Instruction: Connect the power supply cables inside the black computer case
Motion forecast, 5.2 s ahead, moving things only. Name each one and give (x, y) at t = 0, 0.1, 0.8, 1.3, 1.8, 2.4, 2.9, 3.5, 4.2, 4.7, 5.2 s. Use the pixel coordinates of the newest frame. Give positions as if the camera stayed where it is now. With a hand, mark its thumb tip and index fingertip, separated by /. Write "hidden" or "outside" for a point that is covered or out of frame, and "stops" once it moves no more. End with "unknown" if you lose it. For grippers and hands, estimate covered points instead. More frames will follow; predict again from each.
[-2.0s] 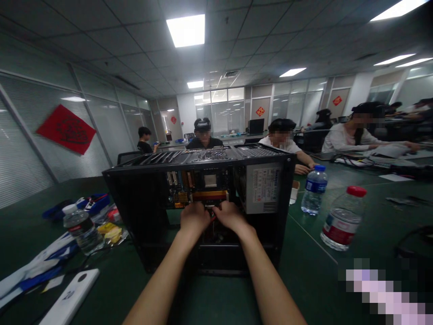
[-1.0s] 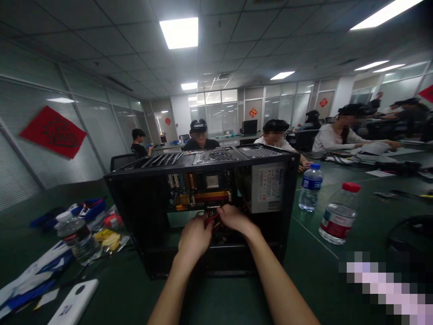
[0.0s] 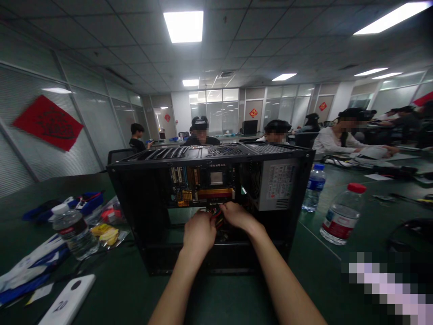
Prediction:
multicolored power cable bundle with black connector: (216, 215) (216, 215) (216, 216) (218, 216) (217, 215) (216, 215) (220, 215) (218, 220) (216, 225) (207, 230) (206, 225)
left hand: (212, 219)/(211, 221) (212, 219)/(212, 222) (213, 218)/(212, 221) (212, 218)/(210, 222) (213, 218)/(210, 220) (209, 208)/(211, 211) (210, 206)/(210, 210) (211, 206)/(208, 207) (223, 220)/(217, 223) (216, 210)/(213, 217) (217, 212)/(216, 223)
right hand: (220, 206)/(220, 214) (221, 206)/(220, 215) (221, 205)/(220, 215) (220, 206)/(221, 214) (224, 207)/(222, 213) (226, 208)/(224, 213) (226, 209)/(224, 212) (225, 207)/(225, 211) (226, 213)/(226, 217) (223, 216)/(223, 221) (226, 227)/(230, 229)

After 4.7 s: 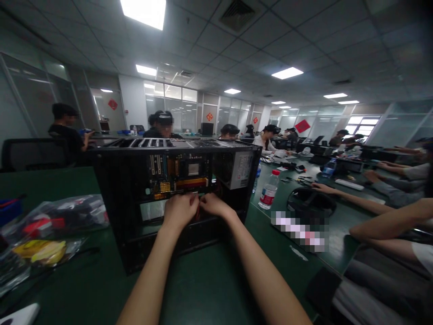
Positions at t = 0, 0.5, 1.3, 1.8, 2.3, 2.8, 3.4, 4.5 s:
black computer case: (184, 197) (184, 197) (184, 196) (188, 194) (192, 199) (193, 197) (171, 190) (173, 197)
left hand: (196, 196)/(192, 204) (197, 198)/(195, 208) (194, 229)/(180, 220) (189, 232)/(174, 235) (121, 183)/(104, 170) (122, 189)/(118, 207) (82, 193)/(72, 216) (101, 193)/(84, 190)
right hand: (199, 202)/(199, 207) (201, 213)/(203, 214) (203, 209)/(211, 212) (210, 226)/(219, 220) (247, 159)/(243, 158) (251, 158)/(248, 173) (244, 156)/(237, 168) (237, 160)/(231, 169)

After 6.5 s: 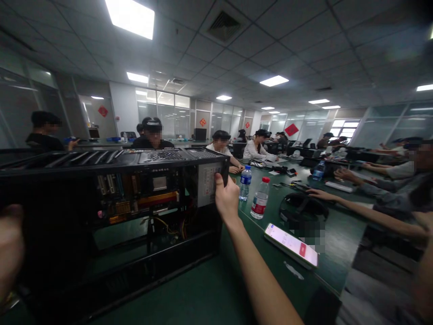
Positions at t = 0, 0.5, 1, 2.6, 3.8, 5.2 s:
black computer case: (122, 226) (126, 233) (130, 227) (134, 224) stops
multicolored power cable bundle with black connector: (175, 229) (175, 229) (175, 229) (170, 209) (169, 223) (97, 257)
right hand: (218, 173)/(215, 176) (219, 174)/(216, 174) (219, 184)/(227, 171) (175, 198)/(168, 204) (164, 207)/(169, 218) (155, 235)/(135, 224)

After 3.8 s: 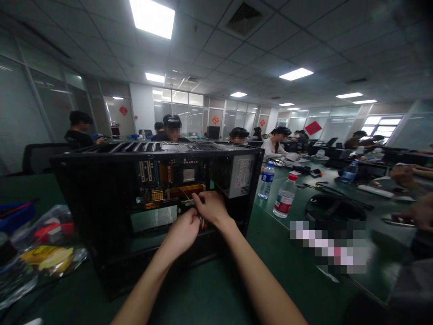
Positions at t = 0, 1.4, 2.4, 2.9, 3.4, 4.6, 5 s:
multicolored power cable bundle with black connector: (199, 211) (144, 233) (191, 216) (187, 196) (188, 207) (206, 205) (197, 209)
left hand: (197, 216)/(202, 219) (183, 220)/(187, 218) (189, 218)/(190, 224) (184, 207)/(185, 200) unknown
right hand: (194, 196)/(198, 207) (192, 219)/(175, 207) (196, 195)/(191, 196) (208, 187)/(196, 182) (210, 190)/(198, 185) (211, 178)/(202, 197) (199, 188)/(201, 204)

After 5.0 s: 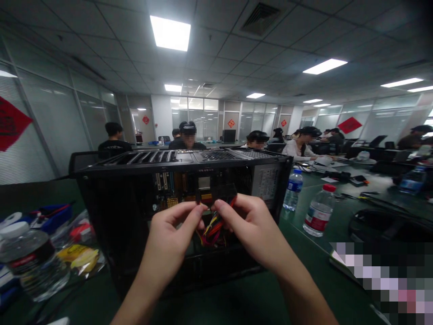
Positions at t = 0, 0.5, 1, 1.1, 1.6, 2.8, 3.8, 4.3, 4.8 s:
multicolored power cable bundle with black connector: (212, 227) (206, 231) (205, 231) (205, 230) (204, 230) (201, 226) (201, 226) (204, 223) (203, 218)
left hand: (203, 207)/(206, 210) (199, 219)/(200, 225) (199, 220)/(199, 227) (199, 221)/(199, 229) (199, 218)/(202, 223) (198, 212)/(199, 222) (198, 213)/(198, 221) (199, 213)/(196, 218) (199, 212)/(196, 213)
right hand: (215, 203)/(217, 220) (212, 220)/(217, 231) (211, 221)/(214, 232) (210, 221)/(214, 232) (210, 221)/(213, 232) (201, 210)/(200, 215) (209, 217)/(206, 221) (213, 218)/(210, 219) (209, 212)/(209, 217)

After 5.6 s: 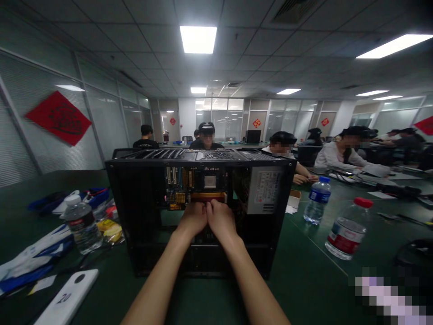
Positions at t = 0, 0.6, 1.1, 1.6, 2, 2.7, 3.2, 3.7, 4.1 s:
multicolored power cable bundle with black connector: (206, 210) (204, 211) (201, 226) (203, 223) (210, 212) (233, 216) (228, 216) (225, 219) (229, 219)
left hand: (208, 208)/(208, 218) (203, 210)/(201, 215) (198, 232)/(194, 238) (204, 232)/(203, 233) (197, 228)/(198, 225) (183, 219)/(187, 211) (207, 202)/(209, 191) (215, 203)/(216, 189) (223, 200)/(219, 181)
right hand: (209, 204)/(209, 211) (206, 205)/(206, 210) (203, 244)/(207, 250) (198, 239)/(200, 243) (207, 189)/(209, 199) (251, 178)/(236, 177) (242, 189)/(232, 188) (226, 194)/(223, 187) (230, 189)/(229, 183)

